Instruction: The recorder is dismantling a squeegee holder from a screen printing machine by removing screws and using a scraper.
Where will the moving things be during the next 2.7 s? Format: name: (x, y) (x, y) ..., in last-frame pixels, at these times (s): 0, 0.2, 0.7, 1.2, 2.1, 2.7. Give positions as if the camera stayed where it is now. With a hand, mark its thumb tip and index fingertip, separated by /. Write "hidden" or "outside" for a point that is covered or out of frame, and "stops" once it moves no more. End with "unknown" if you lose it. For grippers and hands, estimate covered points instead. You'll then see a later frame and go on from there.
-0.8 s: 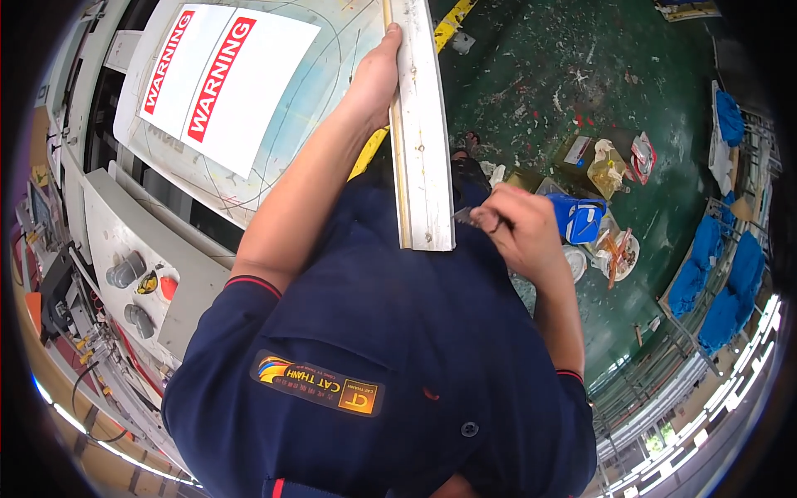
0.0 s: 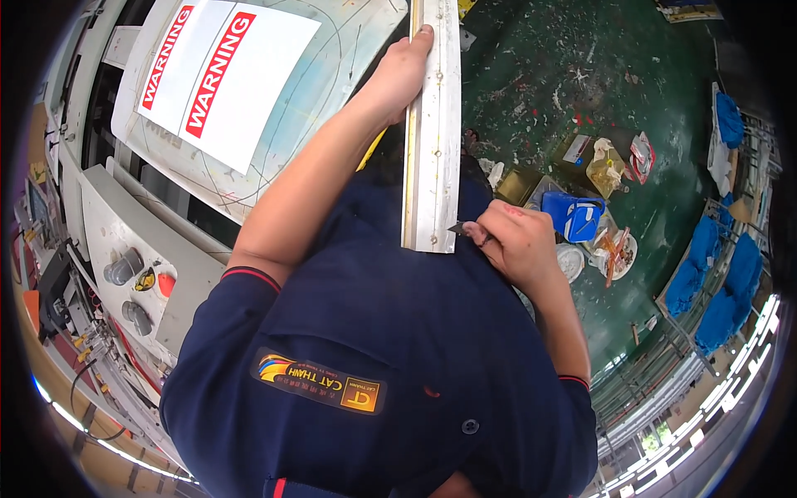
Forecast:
long aluminum squeegee holder: (433, 124) (433, 123) (432, 122) (448, 119) (514, 45) outside
small metal scraper blade: (460, 229) (458, 231) (457, 237) (451, 226) (535, 62) outside
left hand: (430, 30)/(448, 62) (429, 28)/(448, 60) (429, 28)/(448, 60) (457, 12)/(466, 45) outside unknown
right hand: (461, 239)/(484, 241) (461, 235)/(486, 238) (459, 237)/(485, 238) (460, 217)/(486, 220) (539, 72)/(559, 82) outside

